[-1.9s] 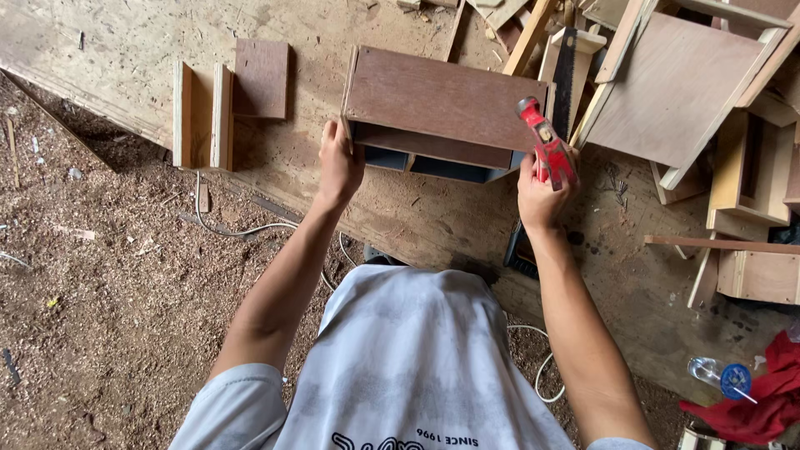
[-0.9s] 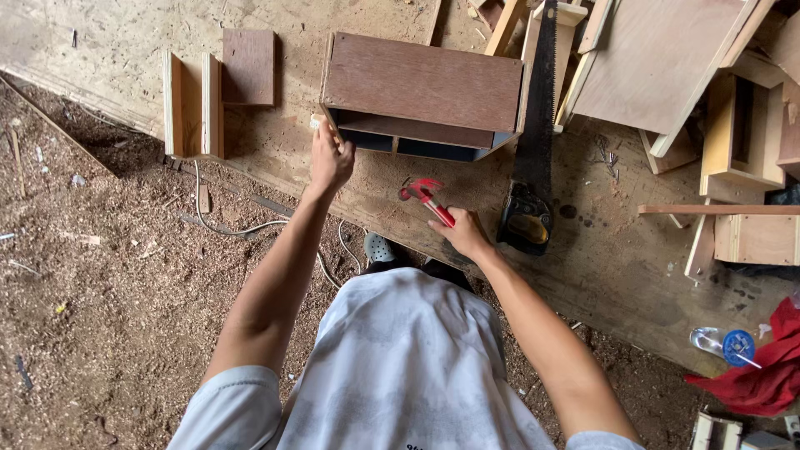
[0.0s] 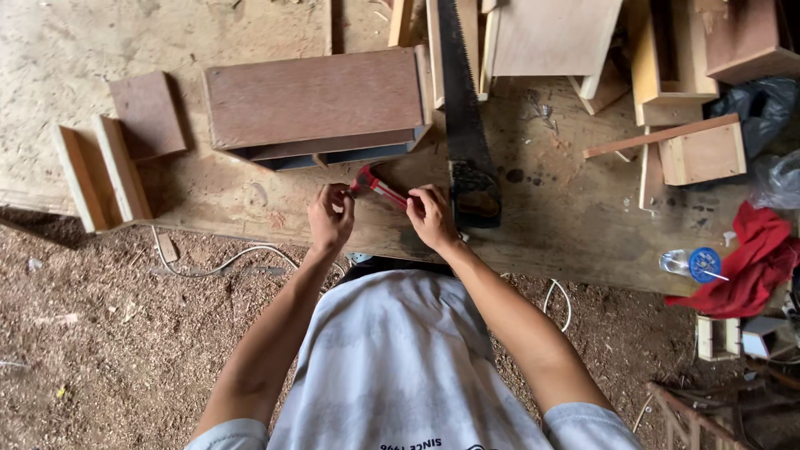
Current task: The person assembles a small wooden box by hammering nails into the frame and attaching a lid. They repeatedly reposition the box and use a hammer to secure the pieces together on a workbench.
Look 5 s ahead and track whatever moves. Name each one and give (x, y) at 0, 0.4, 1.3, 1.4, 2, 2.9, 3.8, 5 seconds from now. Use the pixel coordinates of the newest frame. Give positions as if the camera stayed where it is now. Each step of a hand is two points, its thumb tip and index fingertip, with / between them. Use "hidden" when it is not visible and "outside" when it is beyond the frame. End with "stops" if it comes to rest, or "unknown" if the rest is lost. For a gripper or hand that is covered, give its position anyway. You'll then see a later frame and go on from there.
red claw hammer: (390, 195) (398, 176) stops
brown plywood box with dividers: (318, 108) (318, 108) (318, 108) (318, 108) (342, 73) (372, 88) stops
left hand: (347, 194)/(348, 187) (434, 192)/(436, 181) (363, 145)/(341, 133) (257, 113)/(200, 128) (261, 105)/(226, 121) (468, 177)/(469, 152) (466, 191)/(469, 175) (451, 215)/(448, 209)
right hand: (411, 199)/(415, 191) (498, 165)/(501, 161) (479, 131)/(485, 113) (434, 124)/(452, 83) (424, 97)/(428, 96) (527, 145)/(529, 142) (531, 130)/(526, 134) (457, 208)/(452, 208)

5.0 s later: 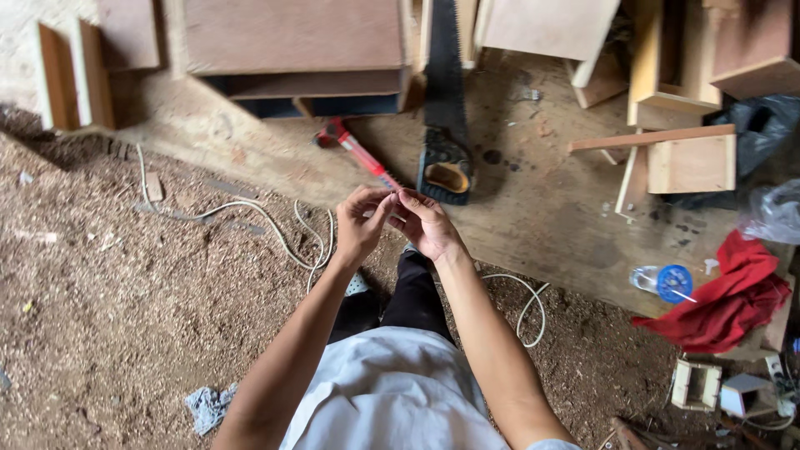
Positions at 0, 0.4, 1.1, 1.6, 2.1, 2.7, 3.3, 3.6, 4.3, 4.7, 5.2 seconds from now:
red claw hammer: (364, 156) (376, 162) (376, 179) (361, 145) (348, 128) (358, 134) (342, 129) (338, 123) (372, 138) stops
left hand: (394, 198)/(393, 192) (289, 132)/(289, 130) (299, 80)/(298, 77) (299, 81)/(301, 79) (294, 81)/(297, 78) (297, 80)/(298, 77) (297, 82)/(299, 80) (295, 83)/(296, 78) (307, 100)/(272, 80) (330, 94)/(307, 91) (326, 94)/(316, 93)
right hand: (407, 194)/(402, 193) (380, 184)/(389, 171) (381, 201)/(390, 199) (371, 177)/(381, 185) (361, 159)/(372, 171) (369, 165)/(379, 176) (356, 160)/(366, 167) (355, 159)/(363, 165) (379, 172)/(384, 181) (382, 177)/(387, 188) (384, 178)/(388, 188)

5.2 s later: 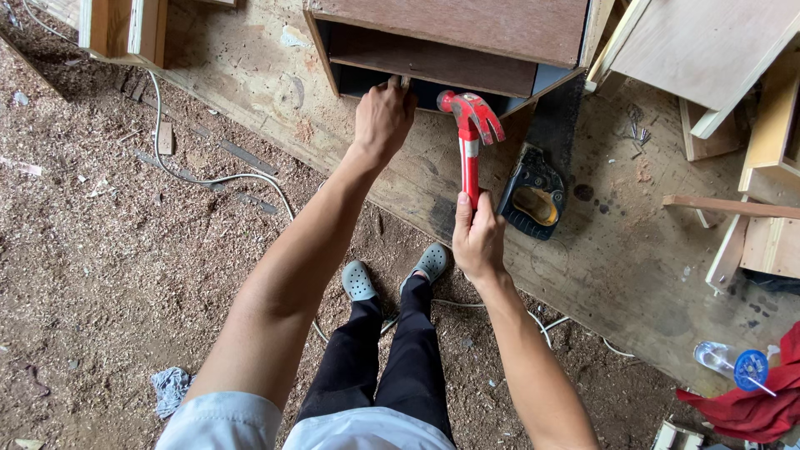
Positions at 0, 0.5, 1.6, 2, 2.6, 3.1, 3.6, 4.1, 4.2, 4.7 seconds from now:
red claw hammer: (470, 156) (450, 116) (477, 135) (466, 141) (460, 119) (457, 118) (441, 110) (446, 121) (439, 117) (454, 117)
left hand: (412, 90)/(399, 85) (412, 92)/(402, 85) (409, 92)/(406, 54) (409, 82)/(411, 46) (410, 80)/(415, 53) (411, 81)/(414, 55) stops
right hand: (465, 196)/(461, 206) (457, 166)/(462, 174) (473, 178)/(476, 190) (464, 182)/(467, 197) (461, 163)/(465, 178) (458, 163)/(462, 178) (448, 155)/(454, 167) (450, 161)/(456, 171) stops

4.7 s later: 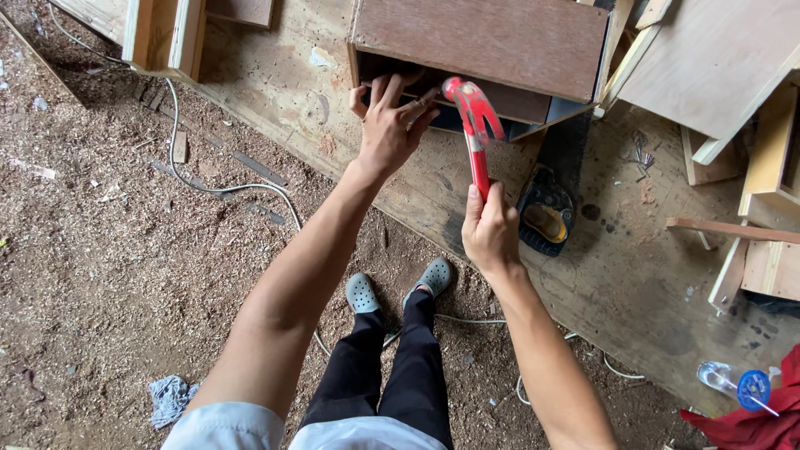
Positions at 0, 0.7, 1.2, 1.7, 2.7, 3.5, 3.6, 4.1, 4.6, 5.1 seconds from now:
red claw hammer: (476, 148) (471, 147) (470, 150) (472, 158) (461, 146) (461, 138) (468, 149) (461, 146) (458, 143) (473, 214)
left hand: (437, 112)/(436, 91) (435, 114)/(436, 90) (433, 114)/(434, 90) (432, 112)/(434, 90) (429, 113)/(433, 90) (430, 113)/(429, 90) (431, 114)/(430, 90) (430, 115)/(431, 90) (428, 115)/(429, 91) (421, 133)/(428, 78)
right hand: (474, 187)/(476, 194) (468, 183)/(470, 187) (465, 181)/(466, 190) (468, 189)/(469, 194) (462, 186)/(466, 194) (465, 183)/(466, 191) (466, 182)/(466, 191) (464, 186)/(466, 196) (461, 180)/(464, 188) (464, 243)/(465, 247)

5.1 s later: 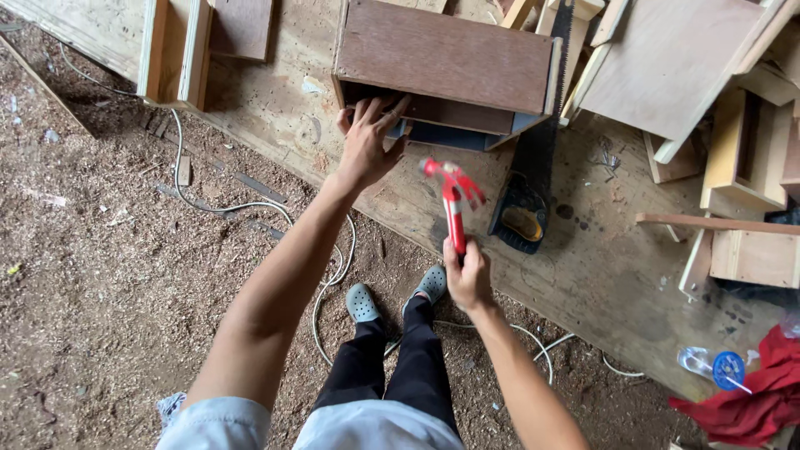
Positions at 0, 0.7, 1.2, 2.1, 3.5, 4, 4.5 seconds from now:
red claw hammer: (454, 215) (497, 241) (485, 189) (448, 162) (500, 205) (502, 225) (494, 230)
brown plywood box with dividers: (446, 72) (432, 79) (367, 67) (390, 106) (469, 82) (475, 105) (475, 105)
left hand: (402, 144)/(406, 95) (380, 111)/(420, 1) (361, 100)/(281, 50) (365, 80)/(338, 43) (405, 132)/(402, 61) (422, 154)/(412, 131) (432, 148)/(429, 120)
right hand: (447, 243)/(448, 247) (471, 266)/(481, 273) (464, 218)/(471, 223) (448, 199)/(450, 212) (503, 227)/(501, 235) (500, 247)/(500, 243) (491, 255)/(492, 249)

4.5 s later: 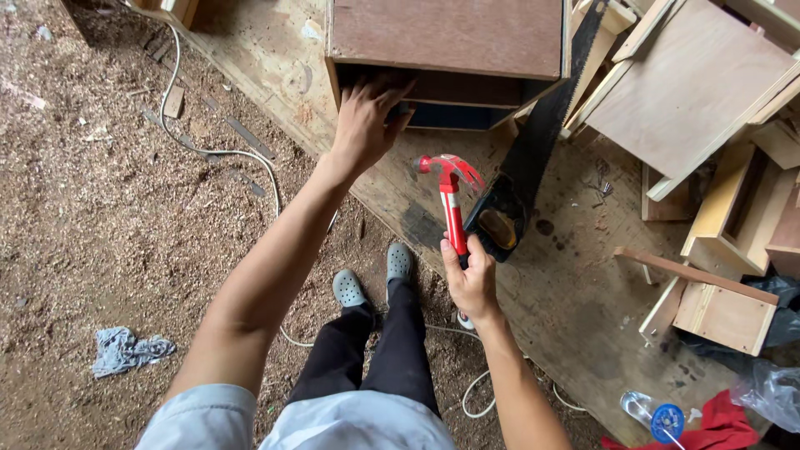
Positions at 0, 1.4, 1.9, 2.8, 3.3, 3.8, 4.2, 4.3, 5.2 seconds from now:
red claw hammer: (454, 215) (455, 136) (455, 142) (446, 133) (448, 139) (452, 134) (458, 143) (449, 130) (458, 137)
left hand: (409, 110)/(411, 76) (408, 116)/(412, 94) stops
right hand: (443, 241)/(446, 237) (454, 170)/(461, 174) (453, 173)/(457, 174) (454, 168)/(461, 174) (457, 171)/(462, 176) (457, 170)/(465, 177) stops

